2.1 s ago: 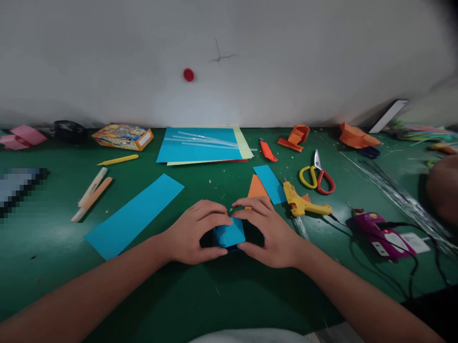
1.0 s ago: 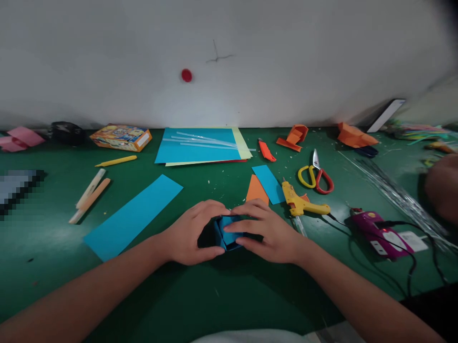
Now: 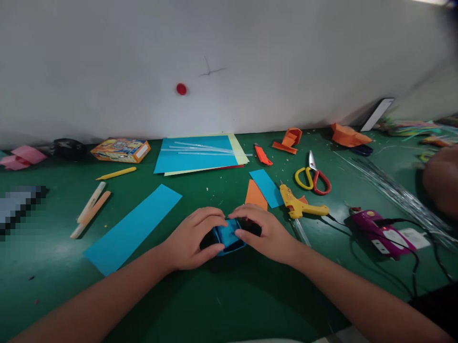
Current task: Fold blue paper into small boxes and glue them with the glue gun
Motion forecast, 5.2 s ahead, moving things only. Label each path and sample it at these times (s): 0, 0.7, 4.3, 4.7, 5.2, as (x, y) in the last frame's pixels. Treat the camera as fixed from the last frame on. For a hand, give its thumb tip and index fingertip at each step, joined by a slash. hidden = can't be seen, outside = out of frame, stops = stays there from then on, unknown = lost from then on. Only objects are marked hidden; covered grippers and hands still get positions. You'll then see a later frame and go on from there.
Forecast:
small blue paper box: (230, 237) (227, 242) (221, 242) (220, 245) (211, 255)
left hand: (223, 248)/(228, 227) (220, 232)/(225, 225) (131, 238)/(122, 214) (128, 246)/(122, 226) (129, 241)/(141, 223)
right hand: (236, 232)/(229, 219) (236, 229)/(232, 225) (231, 271)/(219, 216) (236, 278)/(219, 219) (229, 274)/(212, 229)

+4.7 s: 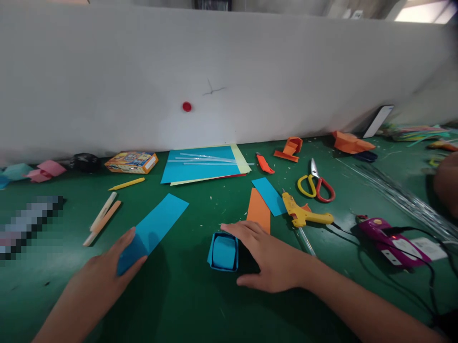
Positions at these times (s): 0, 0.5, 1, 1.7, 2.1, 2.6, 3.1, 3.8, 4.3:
small blue paper box: (224, 252) (216, 261) (226, 231) (218, 285) stops
long wide blue paper strip: (149, 232) (148, 230) (177, 230) (217, 221) (219, 221) (219, 220) (211, 218) (209, 216) (211, 214)
left hand: (137, 252)/(132, 232) (139, 246)/(150, 230) (170, 243)/(178, 239) (212, 234)/(216, 233) (195, 239)/(213, 230) (213, 226)/(213, 205) (200, 220)/(202, 204) (209, 240)/(220, 222) (200, 242)/(219, 225)
right hand: (240, 285)/(223, 225) (233, 281)/(216, 236) (241, 248)/(230, 211) (238, 236)/(225, 218) (238, 231)/(233, 232) (234, 245)/(230, 217) (233, 255)/(218, 231) (227, 250)/(216, 222) (227, 245)/(218, 220)

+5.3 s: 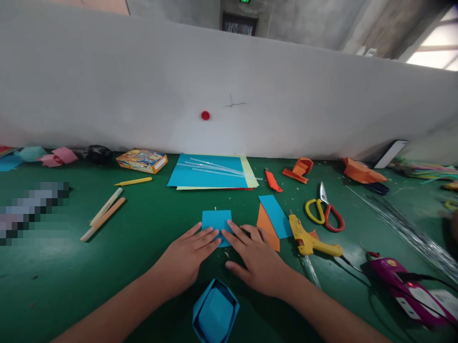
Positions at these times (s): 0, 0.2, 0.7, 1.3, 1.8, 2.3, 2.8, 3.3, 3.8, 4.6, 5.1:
long wide blue paper strip: (217, 228) (217, 228) (217, 229) (218, 230) (218, 230) (217, 229) (218, 229) (217, 229) (217, 229) (217, 226) (212, 236)
left hand: (196, 257)/(222, 243) (198, 260)/(222, 243) (210, 281)/(225, 247) (210, 279)/(226, 249) (199, 257)/(218, 251) (186, 249)/(205, 251) (187, 250)/(205, 251) (188, 249)/(203, 251) (198, 248)/(208, 231) (201, 237)/(207, 237) (192, 209)/(192, 223)
right hand: (228, 264)/(222, 233) (228, 264)/(220, 234) (228, 264)/(219, 236) (235, 257)/(224, 247) (241, 249)/(238, 258) (242, 251)/(233, 251) (244, 260)/(229, 255) (253, 241)/(241, 229) (248, 224)/(248, 206) (232, 241)/(226, 236) (239, 236)/(234, 247)

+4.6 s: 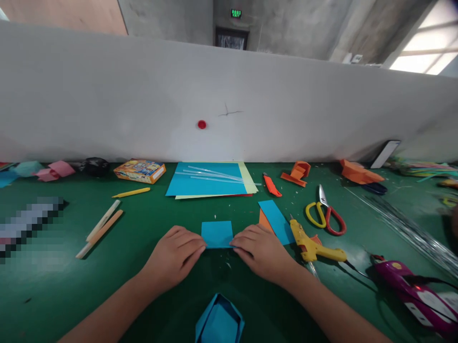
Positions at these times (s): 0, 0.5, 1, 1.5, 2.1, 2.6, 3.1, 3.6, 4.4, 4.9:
long wide blue paper strip: (218, 235) (213, 247) (223, 251) (221, 260) (224, 265) (228, 273) (231, 276) (228, 270) (224, 259) (227, 257)
left hand: (202, 247)/(208, 247) (192, 219)/(193, 233) (211, 248)/(210, 245) (215, 257)/(208, 261) (208, 258)/(213, 257) (211, 265)/(227, 260) (220, 290)/(233, 270) (211, 265)/(229, 259) (218, 270)/(227, 239) (218, 264)/(225, 251)
right hand: (234, 250)/(228, 245) (240, 246)/(236, 257) (237, 245)/(234, 245) (238, 251)/(257, 267) (245, 253)/(242, 256) (250, 258)/(236, 256) (249, 264)/(236, 264) (246, 253)/(236, 250) (239, 250)/(231, 246) (239, 259)/(231, 251)

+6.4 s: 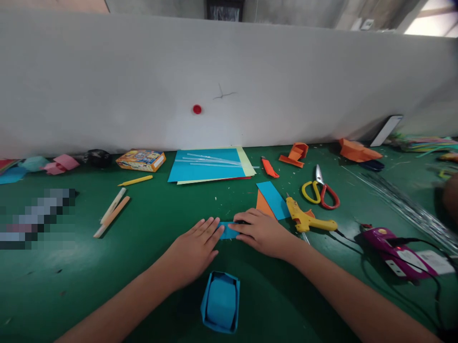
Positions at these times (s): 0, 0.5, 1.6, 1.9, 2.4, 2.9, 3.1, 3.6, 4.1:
left hand: (217, 249)/(226, 229) (221, 261)/(229, 232) (212, 252)/(220, 234) (212, 245)/(219, 225) (213, 237)/(219, 213) (208, 227)/(211, 225) (207, 225)/(208, 225) (209, 227)/(209, 229) (210, 230)/(217, 219)
right hand: (238, 236)/(229, 226) (241, 232)/(230, 225) (237, 247)/(230, 225) (239, 250)/(234, 226) (245, 239)/(237, 223) (244, 230)/(234, 219) (242, 233)/(233, 226) (239, 239)/(232, 227) (241, 235)/(236, 234)

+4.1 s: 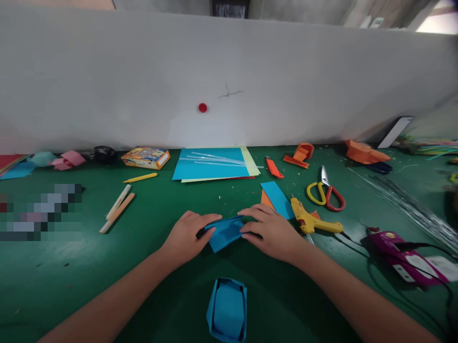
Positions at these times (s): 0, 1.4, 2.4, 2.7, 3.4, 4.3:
long wide blue paper strip: (225, 233) (228, 235) (225, 222) stops
left hand: (214, 228)/(221, 217) (218, 251)/(228, 236) (215, 234)/(206, 238) (214, 229)/(206, 235) (211, 224)/(212, 222) (209, 223)/(222, 217)
right hand: (245, 234)/(240, 233) (243, 232)/(238, 233) (243, 237)/(227, 229) (242, 242)/(226, 232) (243, 245)/(228, 236) (316, 221)/(307, 194)

